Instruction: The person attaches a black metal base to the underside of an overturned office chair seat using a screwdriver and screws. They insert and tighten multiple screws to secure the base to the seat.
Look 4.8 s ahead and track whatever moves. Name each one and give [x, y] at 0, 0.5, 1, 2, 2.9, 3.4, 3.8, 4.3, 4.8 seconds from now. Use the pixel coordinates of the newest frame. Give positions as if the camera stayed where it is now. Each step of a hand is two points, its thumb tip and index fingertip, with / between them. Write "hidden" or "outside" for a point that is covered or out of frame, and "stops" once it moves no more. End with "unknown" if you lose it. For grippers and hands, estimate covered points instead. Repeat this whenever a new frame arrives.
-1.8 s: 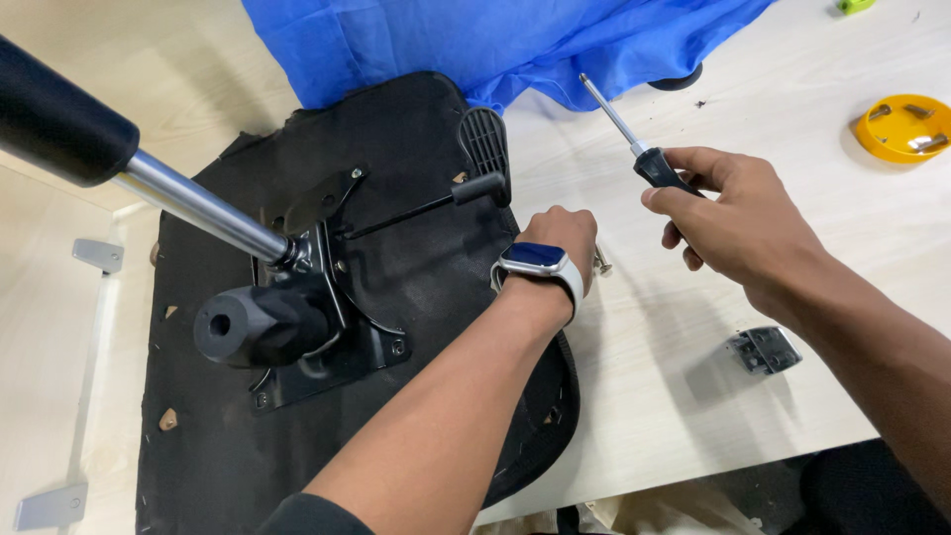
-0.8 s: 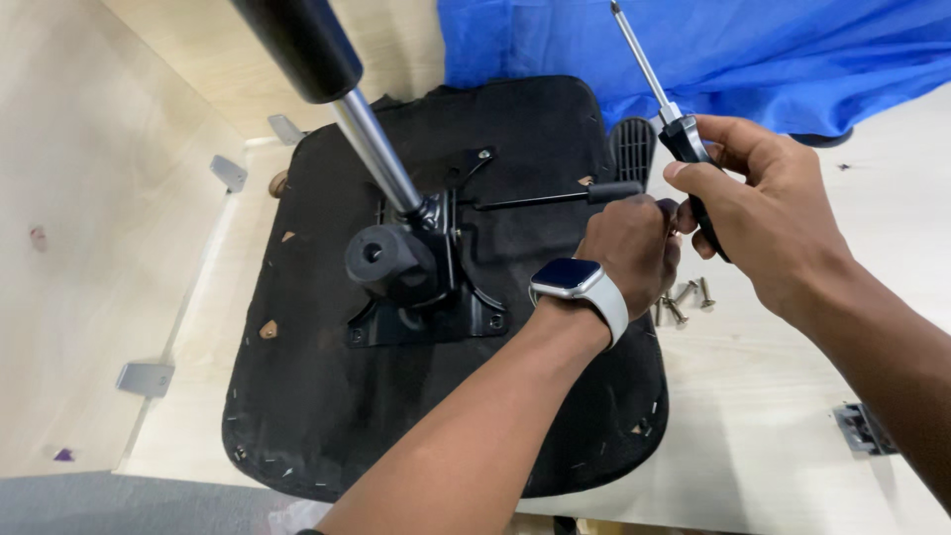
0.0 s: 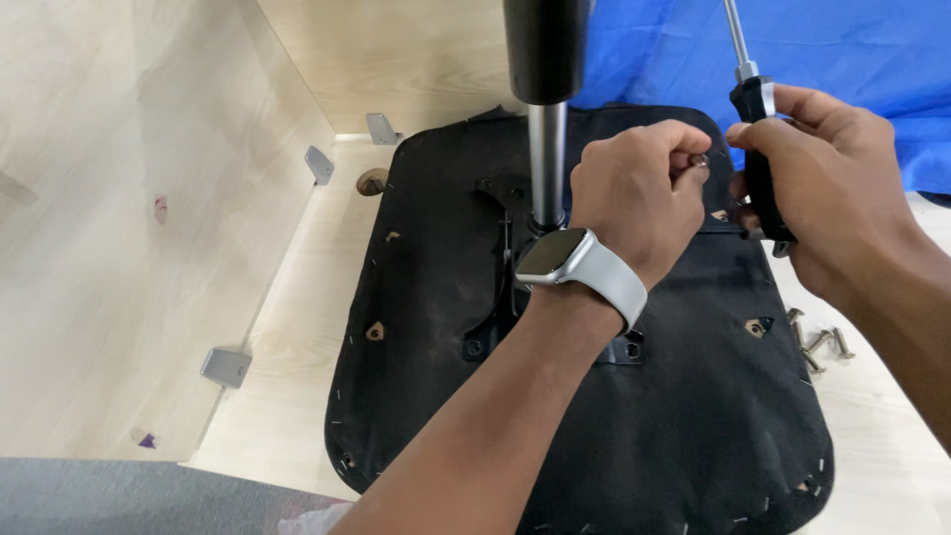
black-handled screwdriver: [752, 98] [684, 103] [646, 103] [533, 93] [516, 82] [508, 83] [500, 86] [489, 84] [484, 82]
silver screw: [698, 159] [556, 140] [478, 168] [486, 161] [494, 161] stops
left hand: [704, 162]/[706, 141] [559, 147]/[553, 131] [480, 174]/[475, 157] [486, 167]/[483, 156] [495, 169]/[491, 155] stops
right hand: [740, 133]/[743, 103] [690, 148]/[694, 105] [663, 135]/[655, 98] [587, 47]/[586, 48] [530, 51]/[564, 58] [518, 58]/[553, 59] [506, 63]/[529, 54] [485, 58]/[504, 37] [472, 38]/[499, 12]

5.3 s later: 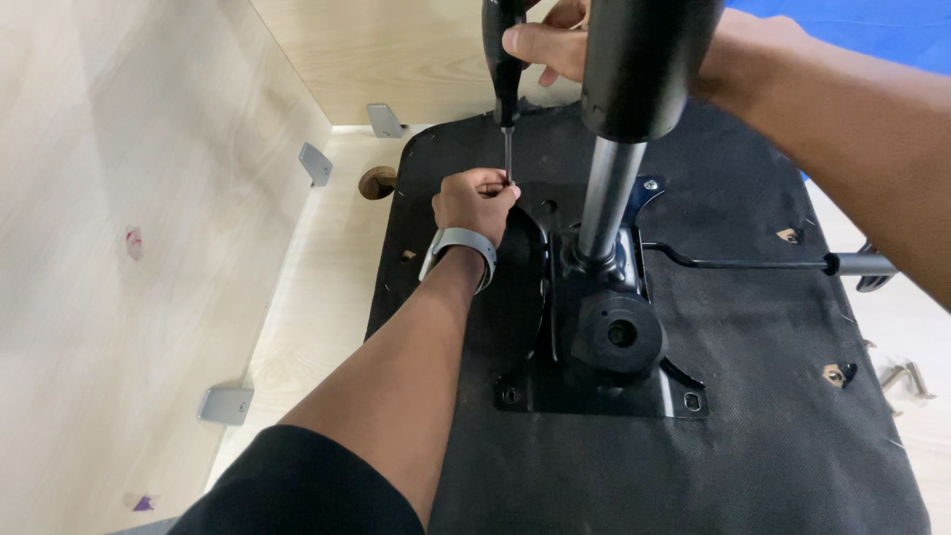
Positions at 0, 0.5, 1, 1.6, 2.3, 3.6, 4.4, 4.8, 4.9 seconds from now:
right hand: [522, 48]/[539, 38] [514, 39]/[544, 50] [514, 25]/[544, 43] [489, 40]/[514, 33] [506, 40]/[530, 41] [514, 41]/[543, 48] [496, 42]/[534, 49] [505, 32]/[518, 27] [504, 27]/[515, 41]

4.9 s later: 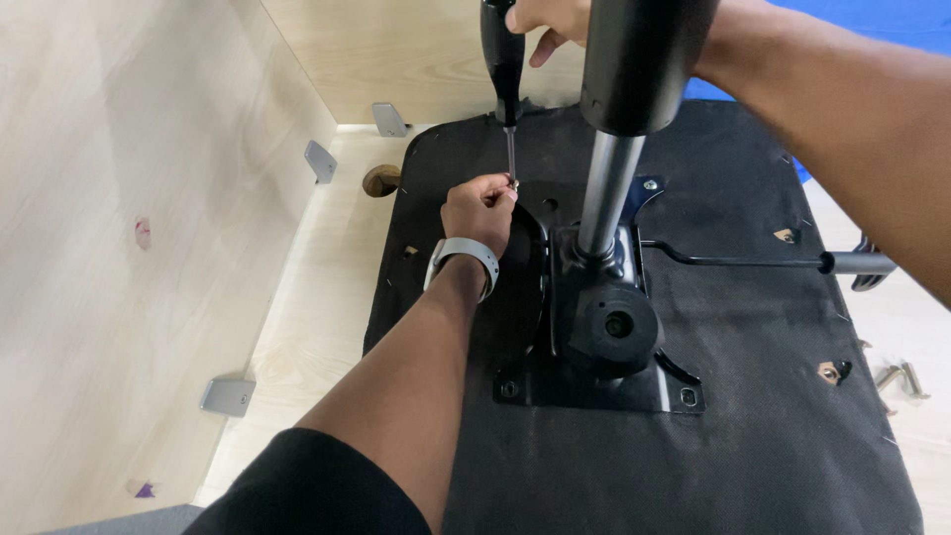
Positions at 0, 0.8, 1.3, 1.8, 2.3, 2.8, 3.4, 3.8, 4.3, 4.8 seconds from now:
left hand: [512, 192]/[511, 179] [514, 193]/[517, 181] [514, 197]/[505, 174] [517, 203]/[510, 178] [527, 219]/[496, 178] [514, 154]/[465, 107] [531, 75]/[495, 71] [519, 83]/[506, 65] [532, 87]/[517, 64] [547, 86]/[522, 84]
right hand: [511, 23]/[522, 38] [496, 38]/[510, 39] [521, 35]/[531, 49] [492, 29]/outside [502, 32]/outside [491, 52]/[481, 2] [496, 40]/outside [538, 15]/outside [532, 43]/outside [540, 27]/[514, 4]

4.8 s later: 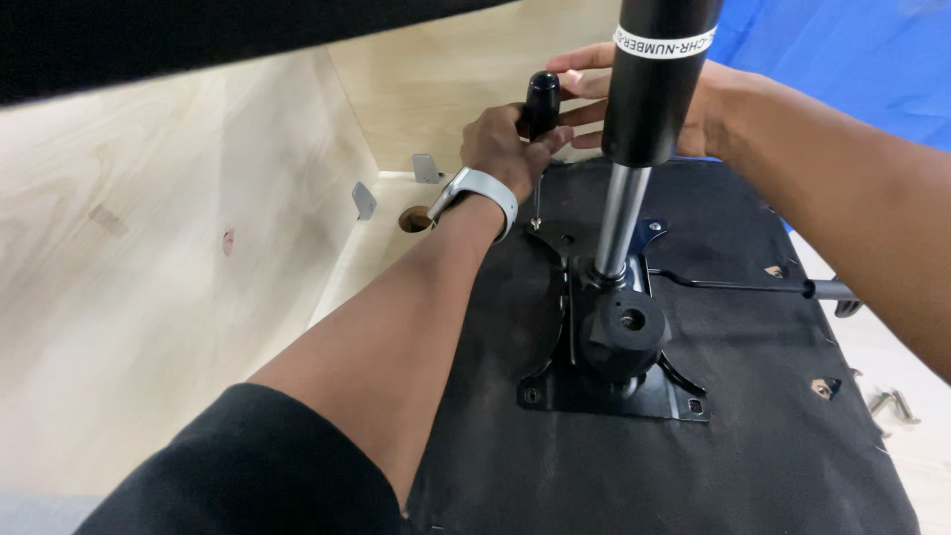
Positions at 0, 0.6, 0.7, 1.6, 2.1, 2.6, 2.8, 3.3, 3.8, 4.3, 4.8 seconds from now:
left hand: [568, 132]/[547, 131] [555, 136]/[528, 138] [555, 136]/[530, 138] [552, 136]/[531, 138] [548, 135]/[528, 136] [554, 135]/[530, 136] [551, 133]/[529, 131] [548, 131]/[525, 130] [552, 129]/[531, 128] [555, 136]/[531, 132] [555, 133]/[533, 123]
right hand: [566, 86]/[544, 70] [667, 78]/[628, 101] [673, 80]/[632, 101] [681, 70]/[632, 91] [695, 66]/[640, 86] [689, 65]/[634, 86] [690, 64]/[635, 88] [669, 76]/[629, 102] [678, 84]/[635, 108] [633, 82]/[619, 95] [554, 70]/[549, 57]

